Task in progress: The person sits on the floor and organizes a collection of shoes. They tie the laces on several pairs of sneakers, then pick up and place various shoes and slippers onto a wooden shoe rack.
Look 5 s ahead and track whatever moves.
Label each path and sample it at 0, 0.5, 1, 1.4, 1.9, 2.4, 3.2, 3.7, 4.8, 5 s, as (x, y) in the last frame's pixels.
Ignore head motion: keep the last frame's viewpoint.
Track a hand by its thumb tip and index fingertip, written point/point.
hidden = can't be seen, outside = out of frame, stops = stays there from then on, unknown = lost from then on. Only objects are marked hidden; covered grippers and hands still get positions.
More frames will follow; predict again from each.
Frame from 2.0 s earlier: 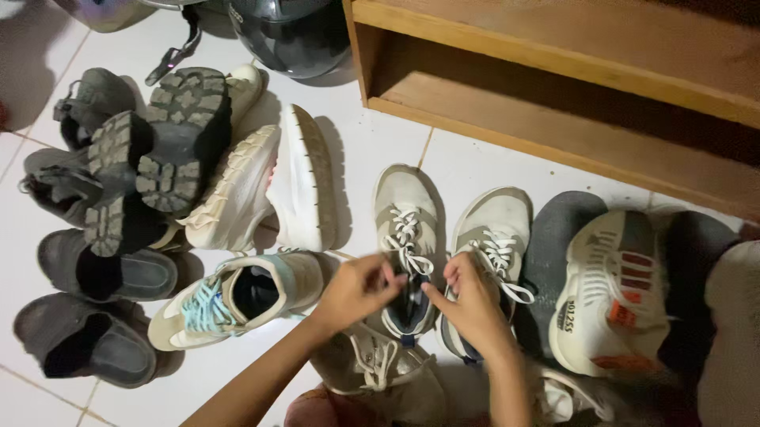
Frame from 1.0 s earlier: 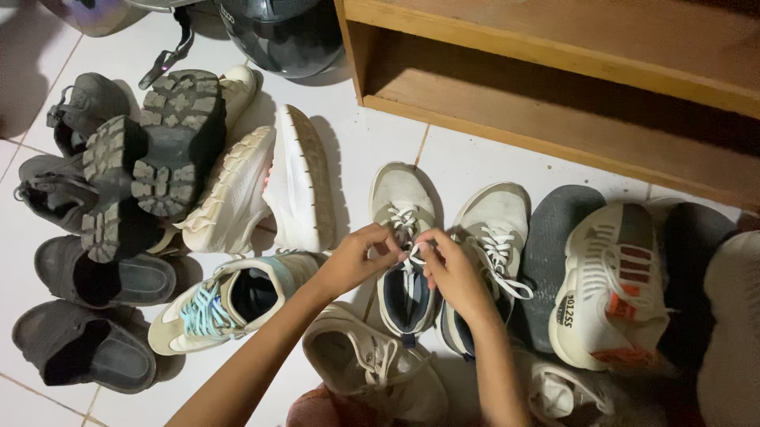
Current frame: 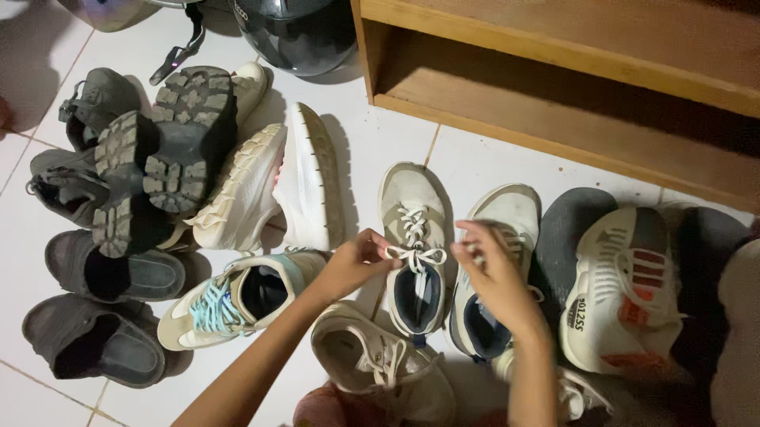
white and grey sneaker with navy lining: (414, 247) (410, 246) (407, 245) (410, 245) (408, 244) (411, 245) (405, 225) (410, 218) stops
white and grey sneaker with navy lining: (505, 243) (505, 243) (505, 243) (505, 243) (505, 243) (505, 243) (479, 281) (512, 293) outside outside
left hand: (398, 263)/(389, 252) (392, 244)/(390, 247) (378, 241)/(380, 253) (386, 259)/(381, 274) (398, 273)/(371, 249) (398, 269)/(388, 283) (386, 257)/(379, 250) (504, 316)/(520, 295) outside outside
right hand: (456, 251)/(454, 230) (425, 276)/(434, 265) (434, 251)/(438, 252) (443, 246)/(445, 247) (439, 282)/(447, 286) (403, 329)/(414, 300) (470, 329)/(492, 348) (507, 312)/(503, 320) outside outside

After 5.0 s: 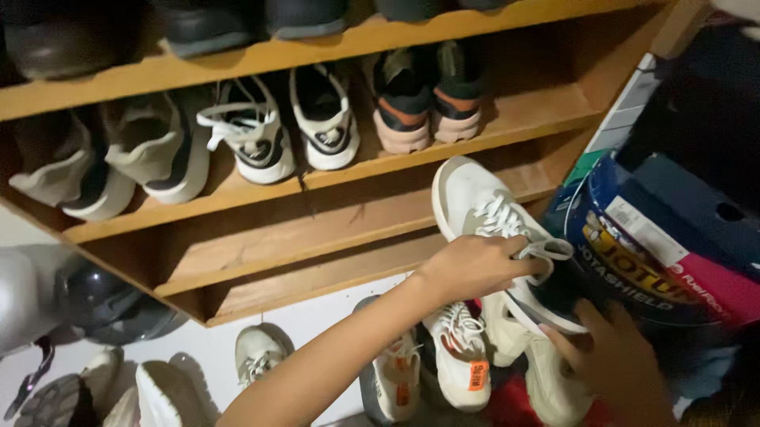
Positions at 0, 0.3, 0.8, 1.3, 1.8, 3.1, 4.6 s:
white and grey sneaker with navy lining: (260, 359) (260, 359) (260, 359) (260, 359) (260, 359) (269, 361) (555, 220)
white and grey sneaker with navy lining: (505, 237) (555, 209) (540, 90) (510, 78) (509, 81) hidden (528, 67)
left hand: (514, 280)/(545, 267) (525, 226)/(542, 183) (411, 177)/(408, 148) (398, 205)/(406, 194) (373, 227)/(382, 219) (259, 371)/(255, 361) (544, 230)/(512, 227)
right hand: (560, 354)/(546, 320) (586, 321)/(583, 293) (538, 136)/(571, 110) (499, 107)/(526, 76) (506, 110)/(520, 82) (293, 381)/(311, 365) (597, 322)/(556, 283)

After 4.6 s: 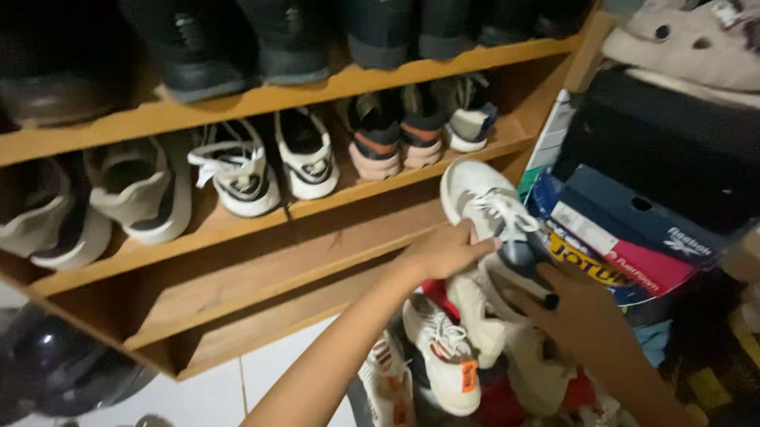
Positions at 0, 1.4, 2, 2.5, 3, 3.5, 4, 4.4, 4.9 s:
white and grey sneaker with navy lining: (499, 235) (548, 160) (512, 109) (513, 107) (518, 111) (521, 113) (507, 99) (508, 102) (513, 100)
left hand: (492, 244)/(466, 244) (463, 117)/(463, 116) (466, 116)/(462, 121) (473, 116)/(471, 121) (477, 136)/(460, 129) (480, 132)/(465, 125) (481, 132)/(472, 123) (488, 131)/(481, 109) (483, 129)/(478, 106)
right hand: (542, 319)/(506, 289) (533, 217)/(554, 207) (497, 134)/(507, 120) (512, 142)/(518, 131) (519, 147)/(524, 143) (523, 152)/(528, 150) (511, 113)/(522, 103) (515, 116)/(529, 102) (504, 131)/(534, 101)

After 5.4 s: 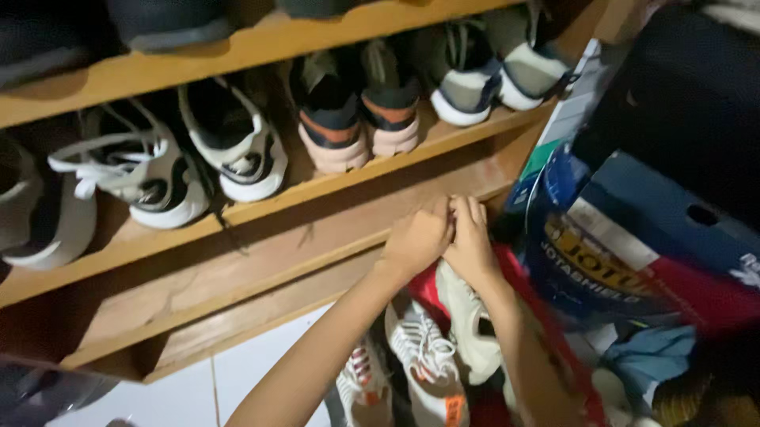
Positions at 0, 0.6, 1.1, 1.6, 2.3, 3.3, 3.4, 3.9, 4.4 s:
white knit sneaker with orange tags: (363, 385) (363, 385) (363, 385) (363, 385) (363, 385) (363, 385) (363, 385) (347, 378) outside
white knit sneaker with orange tags: (427, 362) (427, 362) (427, 362) (427, 362) (427, 362) (427, 362) (427, 362) (429, 346) (312, 403)
left hand: (447, 222)/(442, 207) (364, 326)/(364, 319) (397, 415)/(422, 381) outside/(297, 422) outside (244, 397)/(231, 382) (277, 366)/(276, 354) outside/(373, 382) outside
right hand: (435, 229)/(448, 206) (490, 319)/(493, 313) (503, 361)/(508, 357) (338, 355)/(338, 351) (257, 396)/(262, 392) (334, 313)/(340, 308) (365, 310)/(373, 302) (465, 394)/(452, 362) (304, 419)/(302, 396)

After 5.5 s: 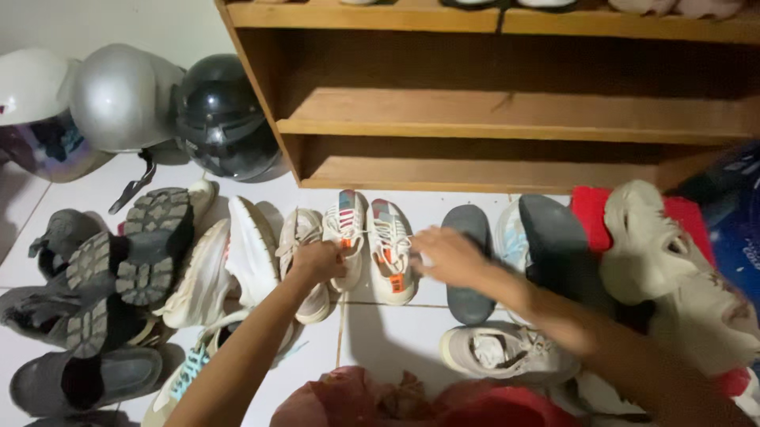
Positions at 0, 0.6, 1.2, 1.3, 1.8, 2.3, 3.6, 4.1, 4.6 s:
white knit sneaker with orange tags: (389, 251) (396, 250) (405, 244) (407, 245) (417, 236) (431, 254) stops
black slip-on loafer: (560, 255) (560, 255) (561, 249) (562, 244) (574, 240) (594, 255) (463, 224) (424, 212) (432, 249)
left hand: (344, 270)/(344, 256) (384, 272)/(384, 229) (409, 305)/(412, 288) (407, 305)/(409, 291) (396, 294)/(397, 285) (424, 282)/(423, 275) (431, 212)/(432, 194) (408, 221)/(400, 212) (427, 251)/(433, 235)
right hand: (415, 263)/(417, 250) (538, 286)/(563, 244) (531, 272)/(521, 263) (524, 265)/(518, 259) (570, 243)/(566, 235) (596, 236)/(598, 231) (465, 216)/(487, 222) (429, 251)/(444, 233) (444, 247)/(450, 231)

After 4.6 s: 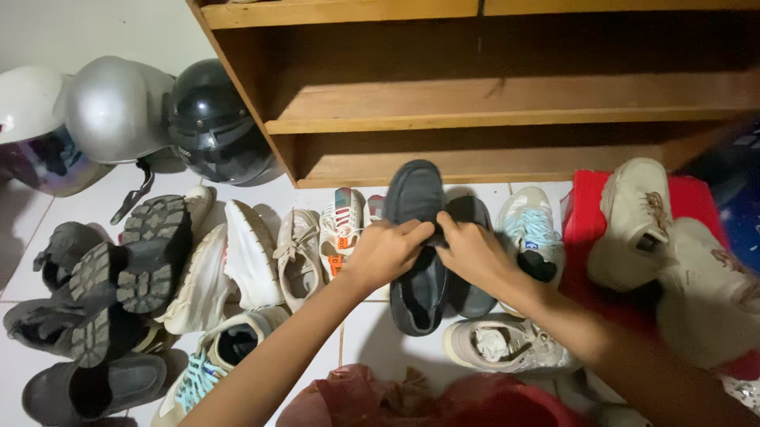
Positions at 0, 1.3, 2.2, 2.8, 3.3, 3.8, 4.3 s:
black slip-on loafer: (417, 247) (408, 189) (358, 175) (326, 148) (334, 76) (317, 58) (309, 74)
left hand: (419, 247)/(424, 230) (416, 247)/(410, 240) (321, 170)/(332, 180) (304, 146)/(306, 164) (309, 163)/(309, 152) (294, 110)/(288, 73) (317, 104)/(307, 71)
right hand: (438, 241)/(444, 224) (423, 232)/(421, 211) (381, 261)/(387, 216) (364, 218)/(367, 192) (327, 126)/(332, 99) (320, 98)/(311, 69) (381, 128)/(378, 109)

